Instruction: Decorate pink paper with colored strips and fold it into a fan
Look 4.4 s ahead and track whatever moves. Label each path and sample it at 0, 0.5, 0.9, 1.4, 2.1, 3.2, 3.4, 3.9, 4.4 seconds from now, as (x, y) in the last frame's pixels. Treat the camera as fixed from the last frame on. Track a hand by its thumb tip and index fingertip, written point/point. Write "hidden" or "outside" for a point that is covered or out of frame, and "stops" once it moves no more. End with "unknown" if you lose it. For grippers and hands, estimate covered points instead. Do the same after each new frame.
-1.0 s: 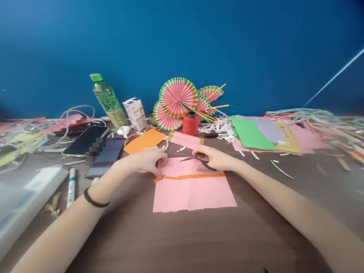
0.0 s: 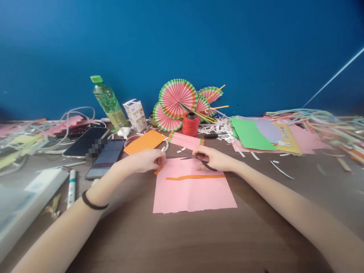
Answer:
black-handled scissors: (197, 158) (201, 159) (202, 156) (205, 164) (203, 168) stops
short orange paper strip: (158, 171) (163, 171) (168, 160) (172, 158) (177, 160) (179, 162) stops
left hand: (156, 167)/(161, 168) (161, 169)/(164, 169) (171, 157)/(174, 153) (173, 155)/(172, 155) (177, 157)/(179, 156) (179, 159)/(181, 158) stops
right hand: (196, 171)/(194, 159) (196, 170)/(194, 159) (198, 167)/(197, 160) (204, 176)/(205, 172) (204, 181)/(202, 178) stops

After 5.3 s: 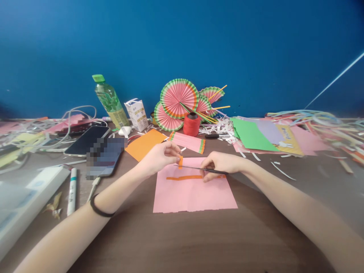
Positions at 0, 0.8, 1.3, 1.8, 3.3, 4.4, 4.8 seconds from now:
black-handled scissors: (204, 169) (205, 155) (222, 139) (235, 150) stops
short orange paper strip: (181, 162) (172, 146) (162, 169) (157, 176) (161, 179) hidden hidden
left hand: (180, 161)/(179, 154) (172, 147)/(172, 143) (162, 166)/(166, 166) (159, 174)/(162, 175) (165, 179)/(164, 178) (171, 178)/(169, 179) (172, 179)/(170, 179)
right hand: (205, 182)/(203, 181) (201, 162)/(208, 162) (218, 146)/(220, 138) (238, 158)/(235, 150) (197, 177)/(203, 171) stops

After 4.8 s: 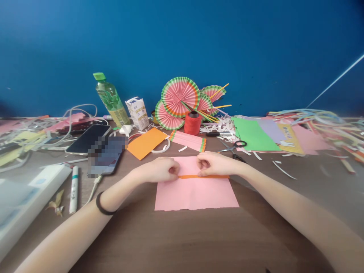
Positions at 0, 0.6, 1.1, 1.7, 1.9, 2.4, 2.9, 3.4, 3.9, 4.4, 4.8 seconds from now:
large pink paper sheet: (195, 184) (195, 184) (195, 184) (195, 184) (195, 184) (194, 183) (201, 177) (203, 180) stops
short orange paper strip: hidden hidden (162, 177) (162, 177) (162, 177) (172, 175) stops
white tape roll: (161, 145) (161, 145) (161, 145) (161, 145) (161, 145) (161, 145) (162, 145) (161, 134) (182, 141) (180, 146) (179, 148)
left hand: (173, 177)/(171, 177) (173, 175)/(170, 175) (164, 176)/(158, 173) (163, 178)/(160, 174) (163, 178)/(160, 175) (163, 167)/(163, 168) (161, 151)/(159, 153) (157, 133)/(155, 136) (178, 145)/(176, 148) (184, 152)/(183, 154) (184, 161)/(188, 161)
right hand: (199, 175)/(204, 169) (199, 175)/(204, 169) (199, 174)/(204, 169) (198, 174)/(204, 169) (198, 173)/(204, 169) (198, 163)/(204, 167) (203, 159)/(210, 164) (203, 166)/(211, 165) (202, 150)/(195, 144) (197, 161)/(185, 145) (197, 158)/(195, 155)

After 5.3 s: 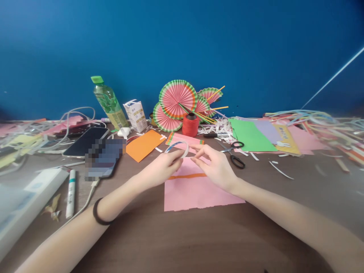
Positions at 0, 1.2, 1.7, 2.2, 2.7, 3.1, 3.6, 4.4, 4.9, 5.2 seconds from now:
short orange paper strip: (171, 177) (171, 177) (171, 177) (171, 177) (171, 177) (170, 178) (171, 177) (183, 173) (186, 170) (187, 171)
white tape roll: (177, 150) (177, 152) (168, 147) (158, 155) stops
white piece of tape: hidden (188, 156) (185, 158) (182, 166) (182, 167) (183, 168) (183, 169) (186, 177) (191, 170) (191, 168)
left hand: (180, 160)/(189, 160) (175, 156)/(182, 148) (164, 150)/(172, 147) (157, 155)/(157, 157) (169, 171)/(168, 172) (168, 176)/(171, 177) (167, 176)/(171, 176) (180, 176)/(186, 169) (185, 173)/(187, 169) (186, 174)/(188, 170)
right hand: (194, 159)/(196, 162) (194, 158)/(200, 160) (195, 157)/(200, 157) (191, 164)/(195, 167) (190, 165)/(194, 167) (191, 165)/(195, 168) (191, 167)/(195, 168) (194, 176)/(203, 169) (192, 174)/(199, 161) (191, 171)/(199, 160)

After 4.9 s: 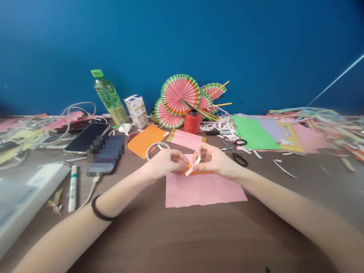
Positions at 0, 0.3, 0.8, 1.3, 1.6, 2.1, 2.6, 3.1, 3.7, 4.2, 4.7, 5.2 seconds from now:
left hand: (187, 170)/(189, 166) (188, 170)/(190, 167) (189, 171)/(190, 167) (190, 171)/(191, 167) (190, 171)/(190, 168) (191, 172)/(191, 169) (189, 170)/(189, 167) (190, 171)/(191, 168) (190, 171)/(191, 168) (191, 170)/(192, 166) (191, 172)/(192, 165) (189, 159)/(191, 164)
right hand: (194, 171)/(202, 158) (194, 168)/(202, 157) (192, 168)/(201, 157) (191, 166)/(201, 158) (191, 167)/(201, 157) (192, 166)/(201, 157) (197, 161)/(205, 152) (193, 170)/(201, 157) (193, 169)/(200, 157) (192, 168)/(200, 156) (191, 165)/(199, 156) (194, 159)/(200, 153)

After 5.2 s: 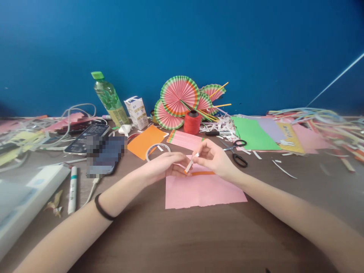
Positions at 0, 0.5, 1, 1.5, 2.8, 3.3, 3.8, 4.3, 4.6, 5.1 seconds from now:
short orange paper strip: (187, 171) (183, 171) (180, 160) (180, 160) (180, 156) (181, 156) (181, 156) (183, 156) (184, 157) hidden
short orange paper strip: hidden hidden (181, 174) (181, 178) (184, 176) (183, 178) (185, 170) (190, 159) stops
white piece of tape: (191, 162) (190, 160) (184, 149) (183, 149) (182, 148) (182, 148) (182, 148) (186, 150) (187, 156) hidden
left hand: (189, 160)/(191, 165) (189, 166)/(185, 168) (183, 155)/(181, 158) (182, 156)/(181, 159) (181, 158)/(182, 156) (181, 159)/(182, 156) (182, 158)/(183, 156) (181, 159)/(184, 157) (182, 160)/(186, 159) (184, 162)/(187, 165)
right hand: (193, 160)/(200, 154) (198, 152)/(199, 154) (185, 174)/(185, 173) (183, 177)/(185, 178) (187, 172)/(184, 175) (186, 176)/(186, 178) (190, 168)/(188, 170) (193, 160)/(189, 158) stops

